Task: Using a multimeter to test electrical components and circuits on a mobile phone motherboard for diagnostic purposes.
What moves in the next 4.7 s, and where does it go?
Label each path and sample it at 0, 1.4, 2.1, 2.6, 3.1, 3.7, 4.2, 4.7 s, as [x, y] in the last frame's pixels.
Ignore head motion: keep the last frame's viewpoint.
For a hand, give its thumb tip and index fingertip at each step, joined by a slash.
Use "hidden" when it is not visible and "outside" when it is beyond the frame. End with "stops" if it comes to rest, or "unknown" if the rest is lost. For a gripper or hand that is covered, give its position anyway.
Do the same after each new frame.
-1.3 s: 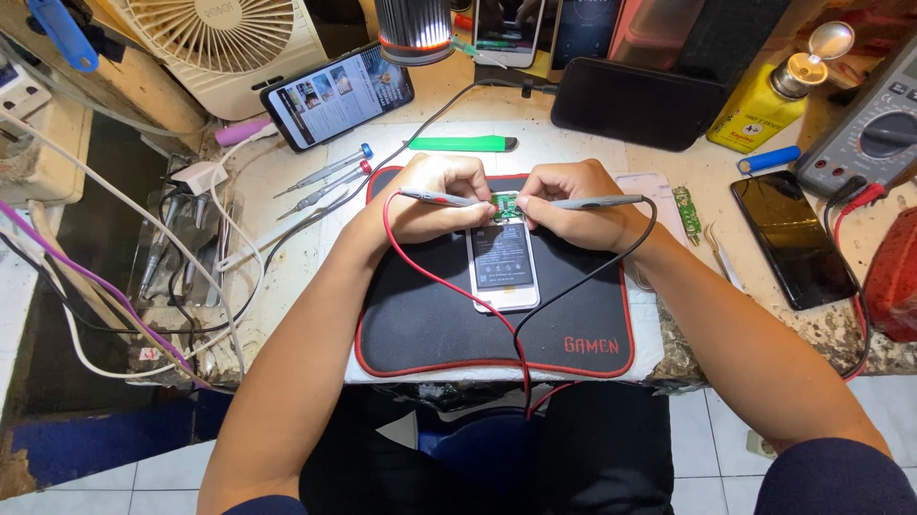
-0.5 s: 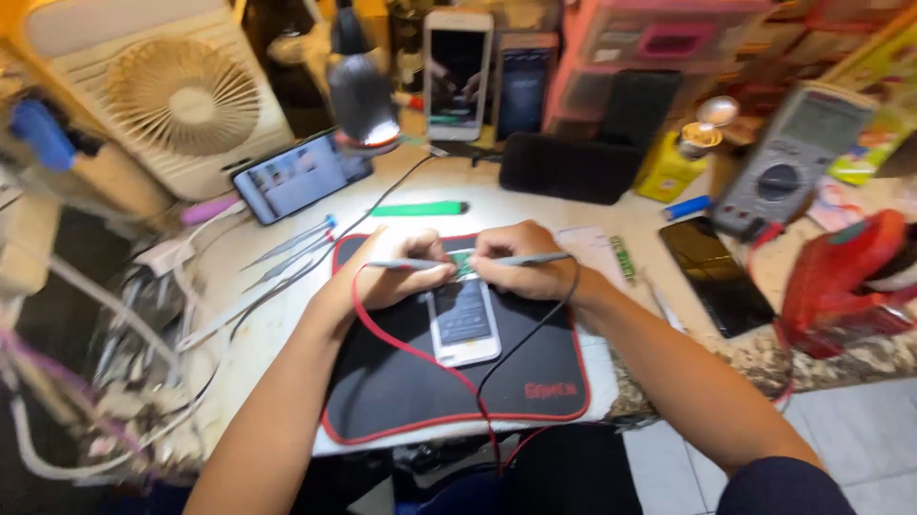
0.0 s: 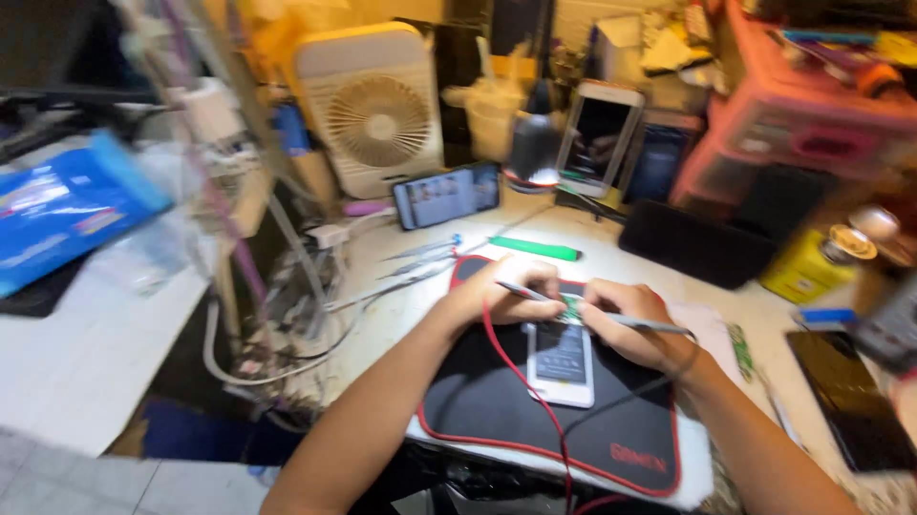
gray multimeter probe with red lead: [524, 292] [534, 295] [532, 297] [539, 299] [539, 298] [540, 301] [535, 305] [543, 299]

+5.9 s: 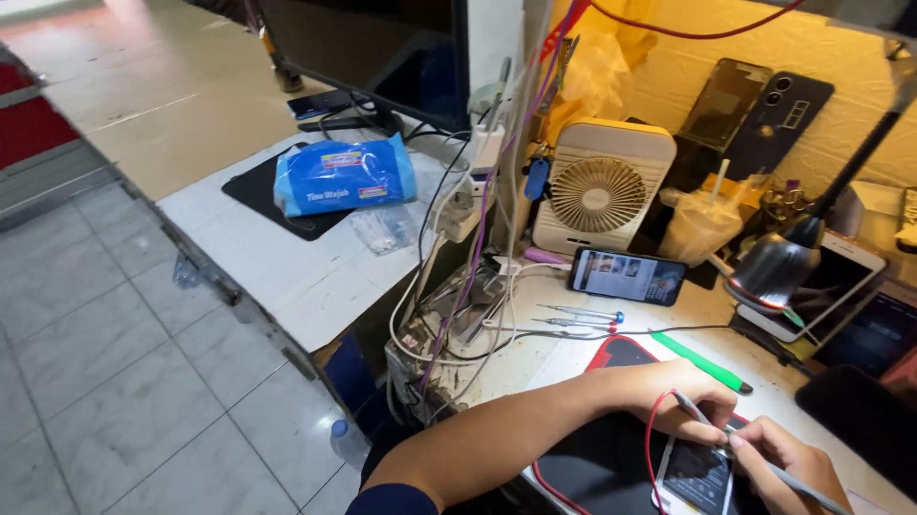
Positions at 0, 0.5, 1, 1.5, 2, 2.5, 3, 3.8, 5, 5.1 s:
gray multimeter probe with red lead: [693, 409] [692, 409] [697, 389] [688, 374] [680, 369] [686, 375] stops
gray multimeter probe with black lead: [795, 484] [798, 486] [788, 468] [782, 459] [783, 463] [793, 455] [787, 462] [786, 464] [786, 453] [787, 455]
left hand: [718, 441]/[706, 431] [715, 442]/[709, 430] [739, 408]/[743, 410] [745, 396]/[756, 382] [745, 390]/[755, 380] [747, 399]/[752, 396] stops
right hand: [733, 442]/[735, 461] [733, 438]/[731, 458] [747, 429]/[747, 417] [752, 422]/[759, 406] [753, 421]/[761, 410] [770, 424]/[783, 401] [756, 426]/[759, 411] [758, 421]/[766, 407] [757, 432]/[758, 401] [757, 430]/[772, 400]

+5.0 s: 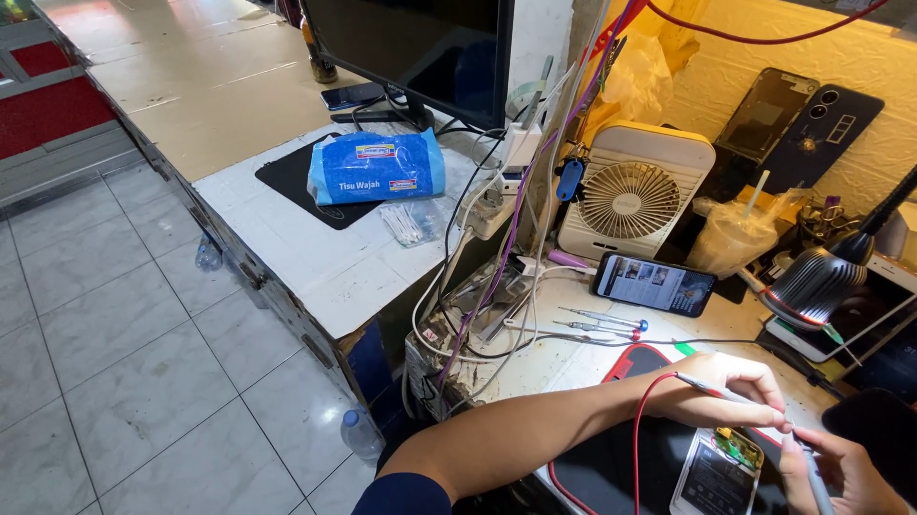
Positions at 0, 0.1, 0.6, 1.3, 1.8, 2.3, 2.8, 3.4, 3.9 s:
gray multimeter probe with red lead: [709, 391] [710, 390] [705, 389] [679, 384] [659, 350] [678, 351] [654, 378] [637, 395] hidden
gray multimeter probe with black lead: [812, 476] [813, 478] [809, 507] [821, 512] outside outside outside outside outside
left hand: [781, 423]/[778, 419] [780, 421]/[778, 418] [775, 419]/[775, 415] [763, 416]/[764, 413] [739, 349]/[738, 348] [733, 349]/[734, 337] [666, 364]/[685, 385] [684, 360]/[697, 368] [794, 429]/[782, 446]
right hand: [781, 453]/[784, 421] [782, 451]/[800, 421] [772, 448]/[779, 431] [786, 444]/[788, 432] [873, 451]/[866, 446] [851, 455]/[839, 439] [838, 494]/[809, 480] [831, 479]/[824, 483] [852, 487]/outside

